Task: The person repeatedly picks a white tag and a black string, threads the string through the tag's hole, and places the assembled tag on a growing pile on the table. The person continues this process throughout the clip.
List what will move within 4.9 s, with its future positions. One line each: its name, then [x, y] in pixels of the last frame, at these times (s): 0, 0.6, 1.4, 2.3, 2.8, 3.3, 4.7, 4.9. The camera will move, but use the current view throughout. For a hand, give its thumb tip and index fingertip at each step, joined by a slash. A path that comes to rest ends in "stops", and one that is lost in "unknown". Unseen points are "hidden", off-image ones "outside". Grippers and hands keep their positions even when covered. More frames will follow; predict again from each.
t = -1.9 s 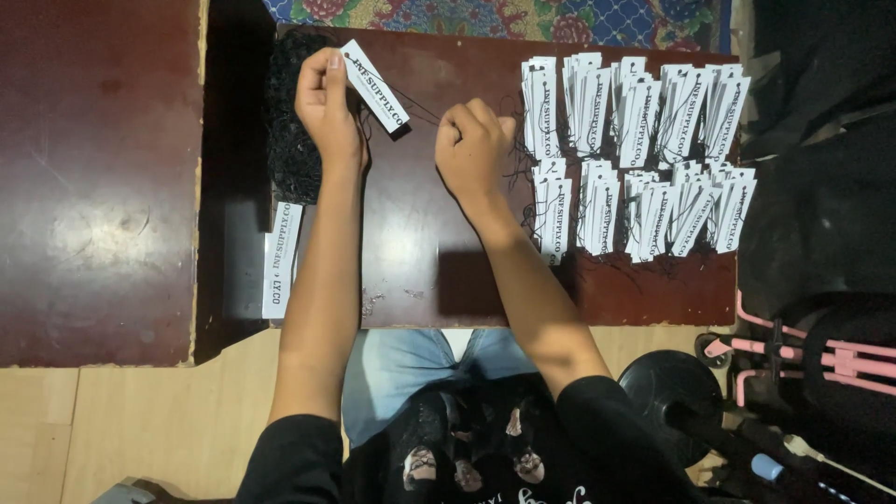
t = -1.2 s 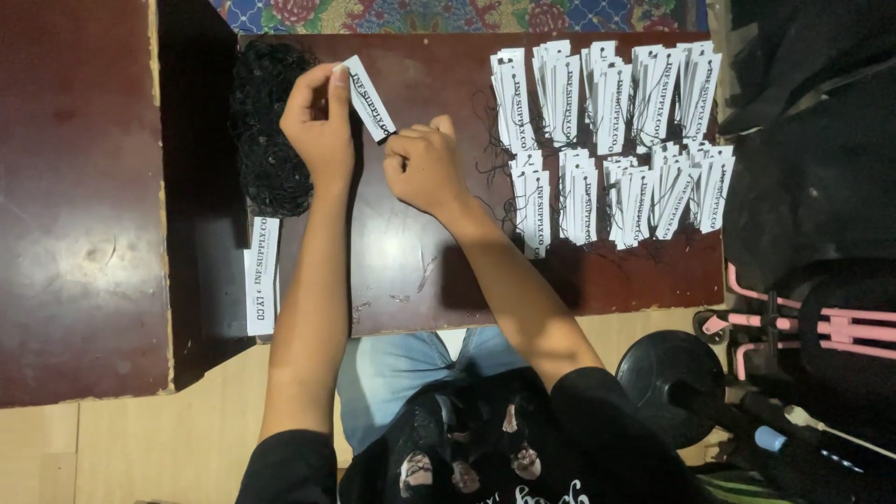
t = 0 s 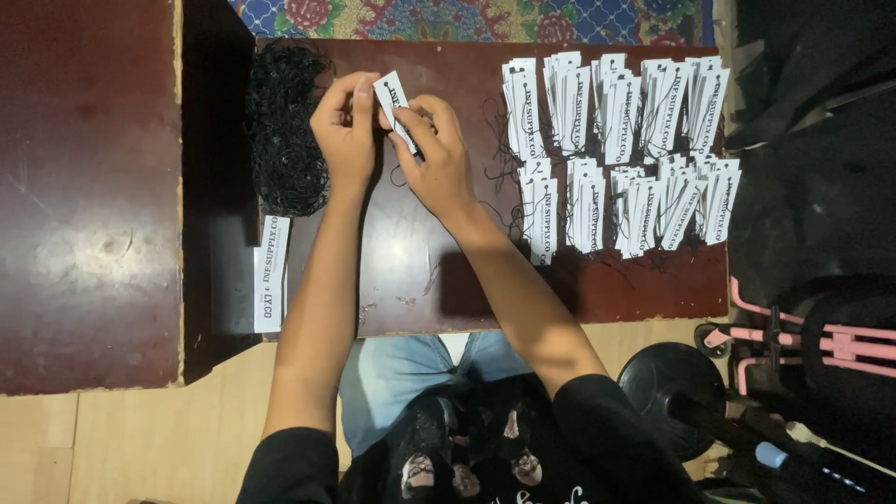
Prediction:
left hand: [363, 86]/[378, 81] [369, 84]/[376, 75] [392, 93]/[396, 84] [378, 88]/[382, 85] [376, 86]/[381, 81] [381, 88]/[380, 81] [396, 93]/[392, 76] [395, 94]/[393, 74]
right hand: [398, 130]/[395, 113] [394, 133]/[394, 120] [417, 130]/[413, 123] [413, 128]/[405, 121] [411, 131]/[400, 111] [408, 132]/[400, 114] [401, 137]/[395, 113] [402, 137]/[394, 113]

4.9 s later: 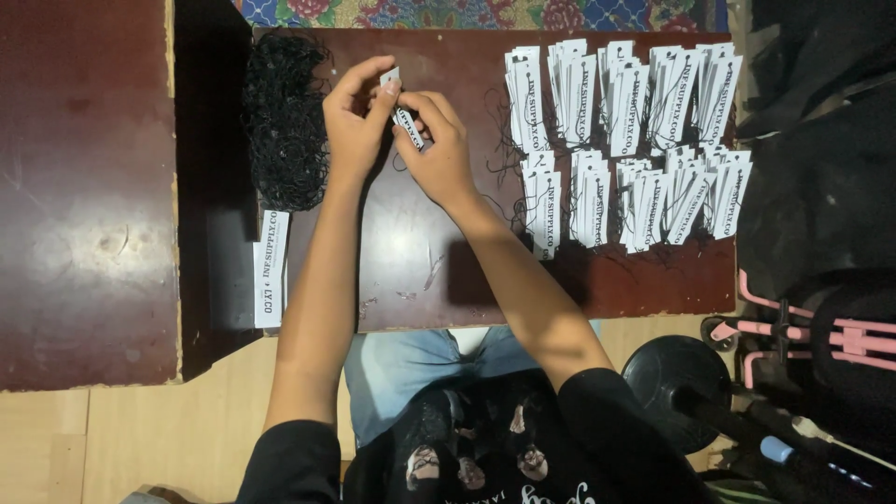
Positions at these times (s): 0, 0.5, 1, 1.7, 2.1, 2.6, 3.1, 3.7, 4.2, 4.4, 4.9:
white printed paper tag: [400, 112] [399, 113] [407, 113] [399, 115] [395, 108] [387, 98] [408, 79] [401, 81] [392, 80] [383, 77] [391, 80]
thin black string: [396, 158] [395, 158] [397, 158] [395, 160] [392, 159] [395, 158] [398, 147] [402, 146] [390, 85] [382, 81] [388, 75]
left hand: [394, 82]/[392, 61] [396, 82]/[397, 63] [393, 82]/[397, 70] [389, 78]/[391, 66] [378, 74]/[380, 64] [360, 70]/[360, 50] [379, 75]/[384, 54] [399, 85]/[406, 79] [393, 82]/[396, 76] [386, 79]/[384, 75] [395, 82]/[390, 83]
right hand: [402, 127]/[393, 102] [398, 128]/[392, 102] [402, 124]/[400, 99] [399, 123]/[393, 105] [389, 131]/[388, 103] [394, 131]/[384, 93] [401, 113]/[409, 77] [405, 118]/[408, 76] [422, 121]/[404, 78] [422, 117]/[399, 81] [400, 119]/[404, 93]

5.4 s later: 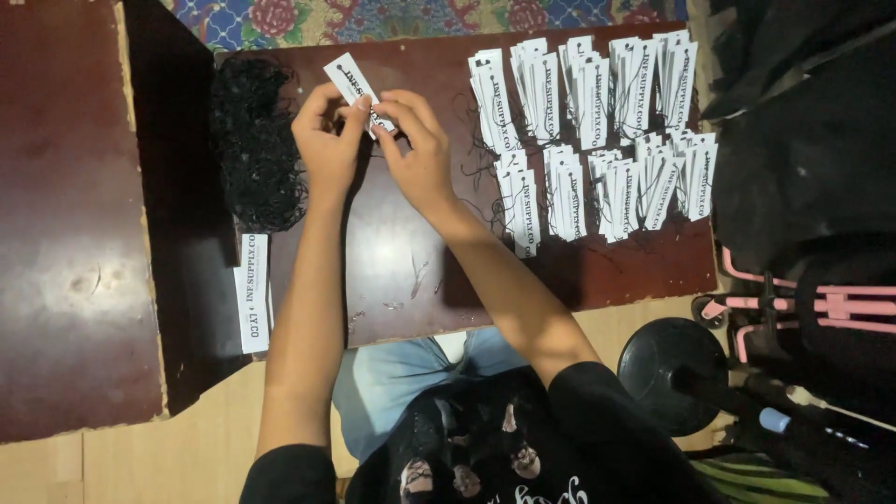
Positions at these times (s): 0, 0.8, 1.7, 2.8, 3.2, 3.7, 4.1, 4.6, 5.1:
white printed paper tag: [361, 95] [378, 88] [671, 208] [655, 193] stops
thin black string: [372, 140] [384, 151] [675, 227] hidden hidden hidden hidden hidden hidden
thin black string: hidden hidden hidden [338, 124] [361, 134] [377, 118] [372, 116] [354, 124] [353, 127]
left hand: [364, 97]/[359, 95] [329, 87]/[374, 80] [349, 83]/[379, 88] [264, 95]/[320, 92] [338, 90]/[351, 139] [369, 99]/[370, 130] [359, 94]/[367, 100] [311, 88]/[324, 84] [281, 91]/[286, 81]
right hand: [378, 124]/[375, 111] [384, 122]/[390, 106] [651, 240]/[669, 232] [380, 162]/[374, 138] [375, 132]/[372, 133] [386, 114]/[381, 115] [371, 122]/[369, 127] [385, 143]/[385, 148] [405, 140]/[406, 150]

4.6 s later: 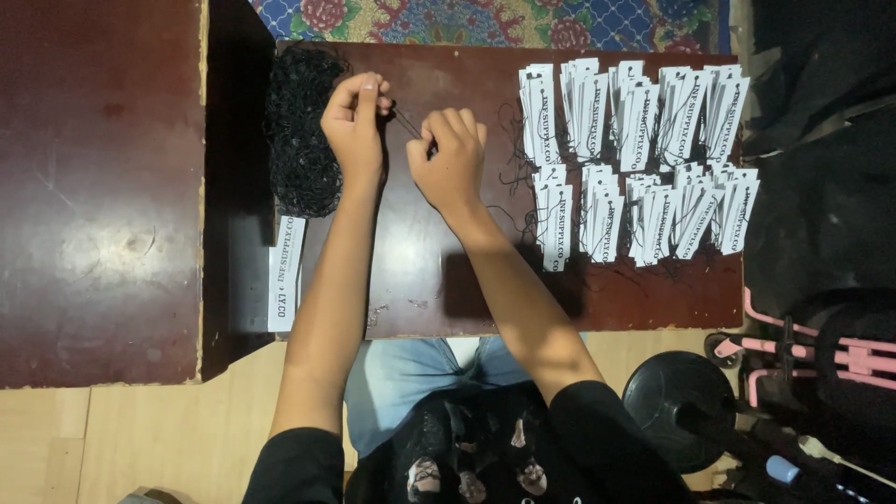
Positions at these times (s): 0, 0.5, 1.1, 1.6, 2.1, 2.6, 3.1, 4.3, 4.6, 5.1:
thin black string: [405, 122] [403, 124] [410, 122] [433, 117] [409, 131] [424, 113] [395, 139] [421, 121] [422, 122] hidden
white printed paper tag: [288, 259] [288, 259] [288, 259] [288, 259] [288, 259] [288, 259] [288, 259] [288, 259] [283, 261] [376, 144]
left hand: [369, 83]/[381, 80] [338, 83]/[343, 74] [322, 84]/[331, 78] [424, 103]/[440, 135] [386, 84]/[393, 82] [416, 96]/[425, 102] [334, 75]/[347, 75] [413, 100]/[417, 113] [411, 100]/[416, 114] [414, 93]/[415, 106]
right hand: [431, 144]/[432, 148] [454, 142]/[454, 152] [469, 131]/[462, 137] [437, 116]/[434, 115] [430, 130]/[428, 137] [430, 122]/[425, 128] [415, 154]/[418, 158] [277, 260]/[294, 218] [287, 269]/[289, 216] [376, 143]/[377, 110]

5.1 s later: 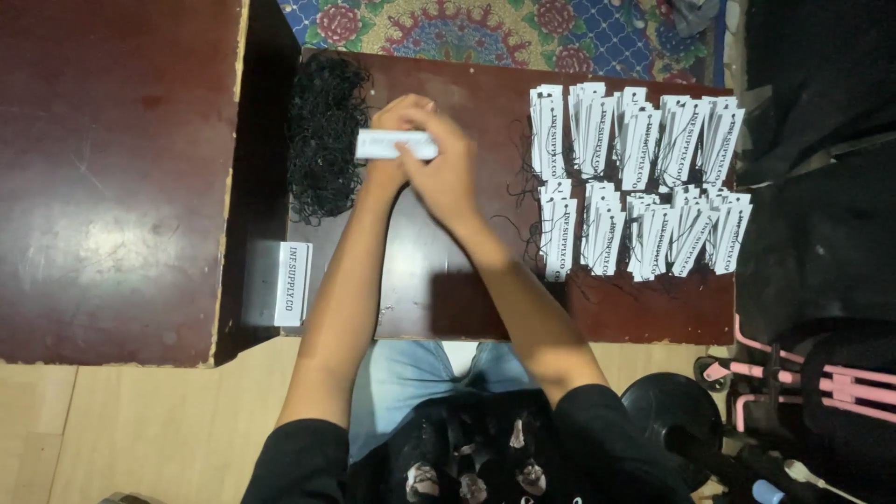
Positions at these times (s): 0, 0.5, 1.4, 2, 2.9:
white printed paper tag: [396, 144] [428, 126] [470, 107] stops
left hand: [433, 100]/[433, 113] [434, 97]/[434, 110] [445, 96]/[454, 90] [439, 99]/[454, 90] [447, 108]/[467, 98]
right hand: [395, 144]/[400, 112] [434, 131]/[435, 130] [466, 109]/[463, 87] [457, 113]/[457, 89] [463, 117]/[462, 95]

